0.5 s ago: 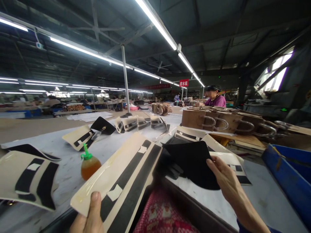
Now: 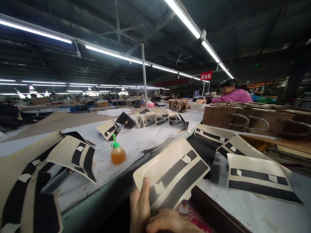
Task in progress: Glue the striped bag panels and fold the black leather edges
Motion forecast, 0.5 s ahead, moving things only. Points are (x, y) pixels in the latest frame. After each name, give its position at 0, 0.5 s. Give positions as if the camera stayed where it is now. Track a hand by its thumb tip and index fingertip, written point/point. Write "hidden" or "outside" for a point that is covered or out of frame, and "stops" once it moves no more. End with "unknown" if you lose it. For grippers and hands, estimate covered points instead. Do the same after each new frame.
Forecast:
black leather sheet: (208, 181) (188, 212)

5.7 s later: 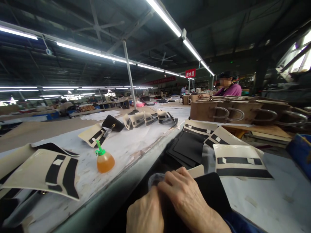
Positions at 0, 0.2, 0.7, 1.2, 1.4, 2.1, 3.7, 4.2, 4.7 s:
striped cream and black bag panel with clasp: (194, 173) (169, 189) (188, 166) (185, 168) (174, 172) (180, 176) (186, 187) (187, 186) (190, 189)
black leather sheet: (202, 197) (177, 204) (178, 203) (175, 207) (171, 201) (189, 203) (202, 210) (201, 211) (204, 213)
left hand: (146, 196)/(155, 195) (153, 197)/(161, 201) (157, 203)/(165, 206) (154, 192)/(161, 194) (149, 190)/(155, 194) (154, 209)/(165, 195) unknown
right hand: (162, 184)/(164, 192) (177, 179)/(175, 180) (178, 177)/(171, 178) (171, 184)/(167, 185) (182, 183)/(177, 178) (195, 168)/(199, 175) (196, 178)/(205, 191) (193, 181)/(204, 192) (195, 177)/(200, 198)

